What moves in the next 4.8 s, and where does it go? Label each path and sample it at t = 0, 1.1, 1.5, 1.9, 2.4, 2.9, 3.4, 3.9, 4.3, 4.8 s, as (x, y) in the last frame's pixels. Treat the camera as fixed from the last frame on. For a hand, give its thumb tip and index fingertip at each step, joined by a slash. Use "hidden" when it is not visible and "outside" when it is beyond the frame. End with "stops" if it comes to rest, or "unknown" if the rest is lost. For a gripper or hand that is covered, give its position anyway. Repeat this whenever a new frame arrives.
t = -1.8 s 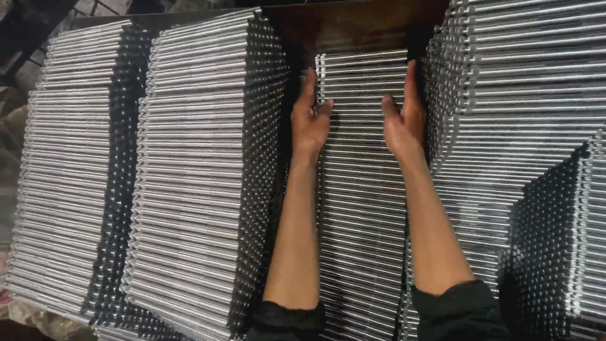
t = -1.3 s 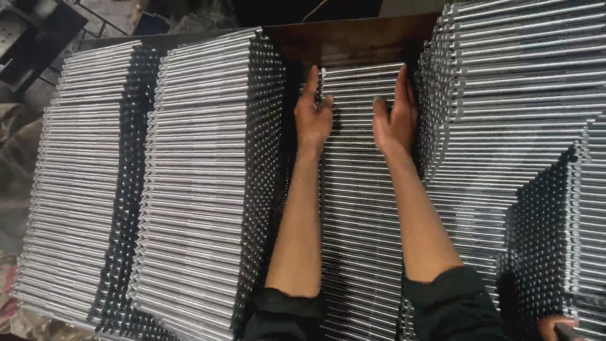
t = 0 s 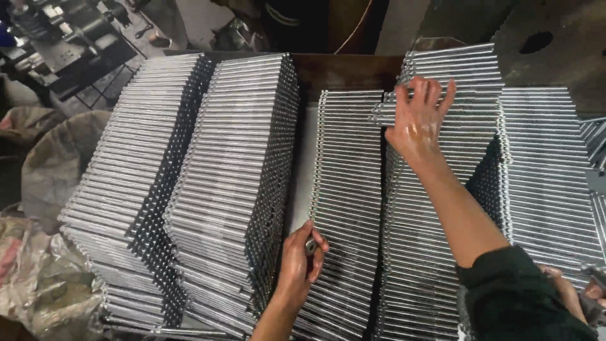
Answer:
small cylindrical metal ring gauge: (311, 246) (301, 226) (302, 223) (303, 221) (304, 206) hidden hidden hidden (303, 219) (300, 224)
bunch of shiny steel rods: (402, 106) (356, 227) (333, 255) (338, 239) (342, 212) (339, 238) (341, 229) (349, 199) (373, 223) (347, 247)
left hand: (309, 221)/(320, 241) (293, 208)/(311, 216) (312, 197)/(325, 214) (284, 192)/(316, 221) (289, 185)/(310, 200) (299, 192)/(314, 212) (300, 194)/(316, 217) (293, 191)/(310, 202) (289, 200)/(308, 211) (312, 203)/(321, 225)
right hand: (402, 127)/(401, 94) (336, 241)/(341, 241) (319, 263)/(327, 267) (321, 254)/(329, 254) (355, 225)/(342, 205) (344, 258)/(340, 233) (343, 247)/(343, 225) (363, 219)/(354, 196) (341, 222)/(345, 214) (340, 273)/(342, 265)

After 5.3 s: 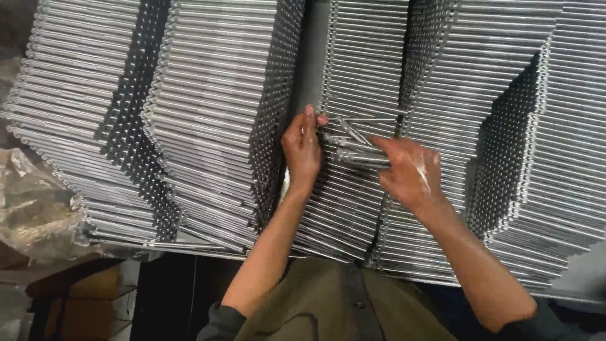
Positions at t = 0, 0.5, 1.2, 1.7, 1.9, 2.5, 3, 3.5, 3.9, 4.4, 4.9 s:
small cylindrical metal ring gauge: (306, 143) (303, 147) (300, 155) (298, 160) (298, 158) (299, 151) (300, 145) (293, 153) (304, 163) hidden hidden
bunch of shiny steel rods: (361, 152) (353, 171) (356, 168) (348, 183) (345, 188) (356, 157) (347, 171) (348, 180) (353, 186) (337, 199) (343, 181)
left hand: (307, 109)/(325, 127) (314, 121)/(326, 150) (301, 126)/(321, 141) (311, 136)/(319, 164) (309, 136)/(320, 164) (299, 123)/(319, 140) (308, 121)/(319, 151) (304, 128)/(319, 154) (321, 141)/(327, 171) (313, 149)/(323, 178) (301, 147)/(319, 162)
right hand: (383, 170)/(373, 148) (366, 196)/(362, 175) (380, 188)/(362, 161) (355, 200)/(351, 185) (358, 204)/(349, 183) (382, 169)/(360, 142) (351, 183)/(349, 178) (362, 188)/(348, 174) (341, 204)/(342, 204) (336, 207)/(340, 209) (362, 196)/(345, 180)

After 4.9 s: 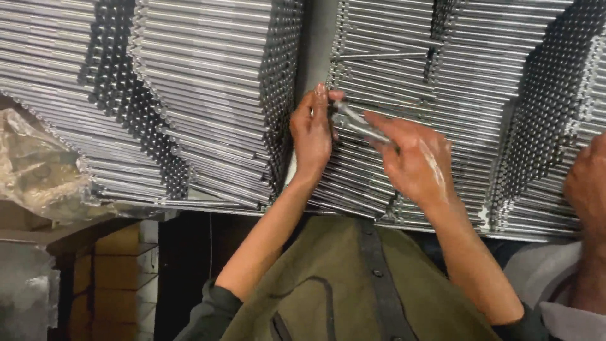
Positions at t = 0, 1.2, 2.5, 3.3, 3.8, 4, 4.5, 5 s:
small cylindrical metal ring gauge: hidden (313, 129) (320, 126) (352, 126) (334, 145) (348, 124) (337, 106) (328, 89)
bunch of shiny steel rods: (365, 127) (341, 151) (356, 136) (384, 140) (367, 154) (377, 138) (387, 138) hidden
left hand: (316, 87)/(337, 105) (325, 93)/(339, 130) (330, 97)/(344, 127) (296, 56)/(364, 66) (309, 58)/(369, 67) (354, 81)/(374, 95) (349, 89)/(370, 130) (356, 79)/(354, 73)
right hand: (387, 144)/(367, 126) (354, 158)/(341, 151) (382, 151)/(359, 141) (397, 151)/(389, 143) (373, 161)/(365, 158) (379, 142)/(372, 138) (403, 151)/(401, 144) (377, 146)/(367, 125)

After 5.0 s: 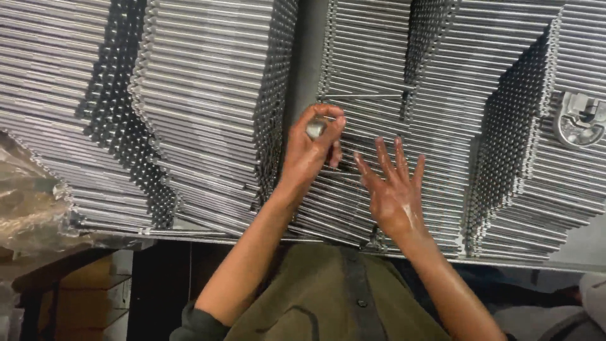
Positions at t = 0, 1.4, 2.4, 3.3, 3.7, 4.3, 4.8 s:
small cylindrical metal ring gauge: (316, 128) (326, 41) (333, 26) (318, 17) (317, 29) (324, 45) (316, 62)
left hand: (342, 120)/(340, 114) (332, 36)/(314, 7) (342, 25)/outside (336, 10)/outside (337, 19)/outside (336, 42)/(324, 6) (339, 37)/(338, 42)
right hand: (361, 178)/(352, 159) (365, 77)/(367, 37) (380, 34)/outside outside (353, 67)/(346, 42) (368, 49)/outside (449, 99)/(484, 78)

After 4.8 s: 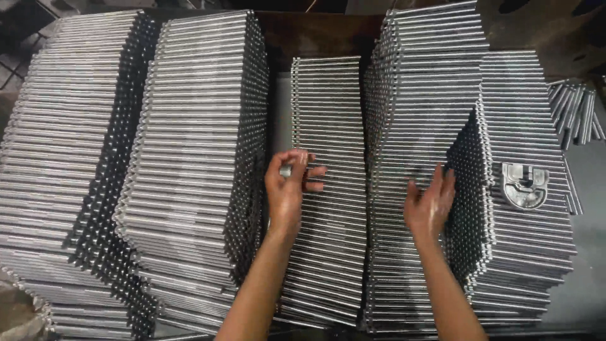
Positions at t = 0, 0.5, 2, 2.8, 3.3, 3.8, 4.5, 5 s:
small cylindrical metal ring gauge: (286, 171) (298, 245) (306, 230) (291, 199) hidden hidden (289, 201) (285, 198)
bunch of shiny steel rods: hidden (410, 184) (348, 242) (330, 211) (332, 179) (355, 176) (335, 220) (331, 217)
left hand: (302, 152)/(303, 153) (296, 219)/(309, 239) (307, 202)/(315, 225) (283, 171)/(295, 191) (275, 171)/(297, 185) (275, 183)/(295, 193) (295, 178)/(310, 200) (293, 168)/(304, 188)
right hand: (411, 180)/(436, 161) (374, 211)/(378, 170) (334, 263)/(336, 261) (333, 226)/(337, 232) (353, 195)/(340, 178) (330, 186)/(323, 184) (353, 238)/(348, 222) (354, 228)/(338, 219)

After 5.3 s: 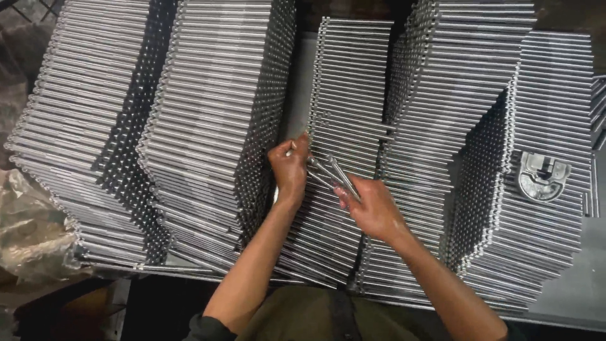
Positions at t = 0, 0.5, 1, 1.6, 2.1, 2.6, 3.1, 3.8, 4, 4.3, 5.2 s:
small cylindrical metal ring gauge: (290, 152) (300, 155) (298, 154) (295, 153) (297, 150) (292, 140) (310, 128) (308, 131) (308, 132) (303, 131) (306, 150)
left hand: (306, 136)/(307, 159) (317, 136)/(317, 159) (299, 120)/(316, 149) (315, 135)/(315, 158) (314, 127)/(317, 154) (313, 129)/(311, 133) (320, 130)/(309, 101) (321, 131)/(309, 102) (321, 132)/(310, 102) (317, 130)/(302, 102) (319, 151)/(306, 124)
right hand: (339, 191)/(341, 200) (341, 189)/(338, 191) (350, 187)/(335, 170) (346, 190)/(330, 174) (334, 178)/(329, 167) (334, 179)/(339, 150) (370, 136)/(386, 115) (360, 137)/(390, 109) (354, 137)/(376, 103) (344, 67)/(359, 26) (367, 149)/(384, 127)

